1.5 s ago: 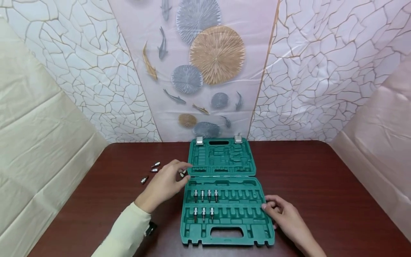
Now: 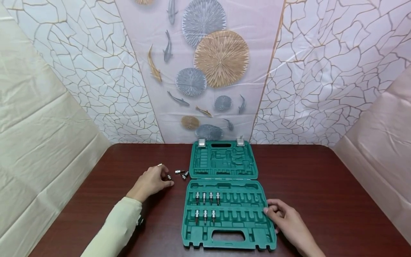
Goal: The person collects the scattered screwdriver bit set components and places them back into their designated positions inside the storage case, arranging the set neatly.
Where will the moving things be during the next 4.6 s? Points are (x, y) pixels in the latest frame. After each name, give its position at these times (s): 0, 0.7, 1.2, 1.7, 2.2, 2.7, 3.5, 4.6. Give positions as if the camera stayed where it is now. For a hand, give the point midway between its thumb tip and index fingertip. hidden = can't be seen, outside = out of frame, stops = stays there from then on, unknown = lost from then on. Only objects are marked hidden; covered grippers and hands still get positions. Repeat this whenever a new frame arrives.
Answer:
silver socket with black bit: (169, 177) (170, 176) (168, 178) (174, 174) (181, 175) (186, 179) (207, 199) (222, 212)
left hand: (175, 178) (175, 180) (175, 179) (179, 176) (186, 177) (191, 181) (212, 200) (227, 214)

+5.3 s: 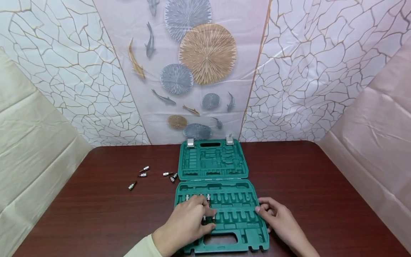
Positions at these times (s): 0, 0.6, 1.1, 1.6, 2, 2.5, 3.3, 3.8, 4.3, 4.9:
silver socket with black bit: (173, 178) (173, 178) (173, 178) (173, 178) (172, 178) (170, 181) (169, 188) (167, 189) (172, 185) (180, 183)
left hand: (219, 221) (218, 220) (199, 190) (176, 177) (176, 178) (176, 180) (175, 190) (172, 191) (179, 186) (187, 185)

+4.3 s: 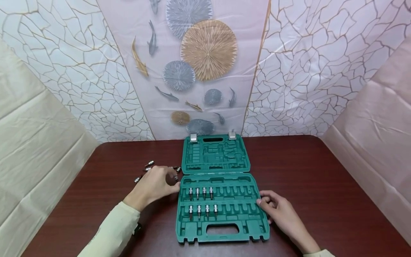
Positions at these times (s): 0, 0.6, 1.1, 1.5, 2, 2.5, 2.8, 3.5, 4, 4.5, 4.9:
silver socket with black bit: (176, 179) (183, 177) (196, 180) (204, 186) (210, 188) (216, 189) stops
left hand: (183, 181) (190, 179) (203, 181) (211, 186) (217, 189) (221, 190) (224, 193) (222, 193) (218, 189) (192, 177) (172, 171)

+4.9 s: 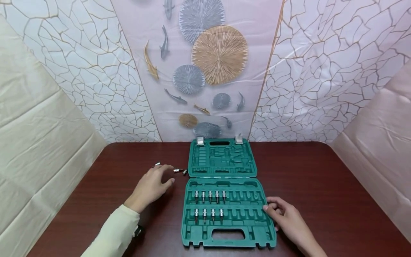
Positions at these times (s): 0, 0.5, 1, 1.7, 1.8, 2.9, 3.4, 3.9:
silver socket with black bit: (155, 171) (155, 171) (157, 177) (165, 177) (166, 177) (190, 179) (201, 182) (210, 184)
left hand: (178, 173) (165, 173) (164, 176) (171, 179) (172, 179) (196, 179) (206, 183) (216, 186)

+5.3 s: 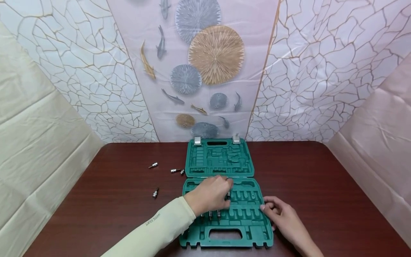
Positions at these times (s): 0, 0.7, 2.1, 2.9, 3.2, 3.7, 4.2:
silver socket with black bit: (155, 193) (155, 193) (155, 193) (156, 196) (158, 200) (159, 203) (161, 204)
left hand: (233, 195) (232, 198) (167, 193) (162, 197) (167, 202) (166, 206) (164, 206)

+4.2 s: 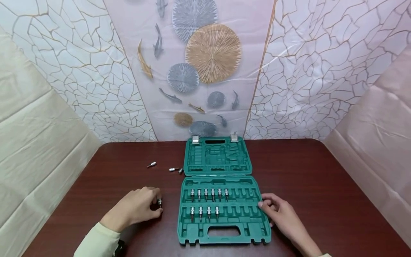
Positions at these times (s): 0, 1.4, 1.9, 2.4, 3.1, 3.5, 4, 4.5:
silver socket with black bit: (160, 203) (192, 199) (204, 201) (216, 209) (226, 211) stops
left hand: (163, 205) (197, 201) (208, 203) (220, 210) (230, 212) (230, 213) (230, 212) (212, 190)

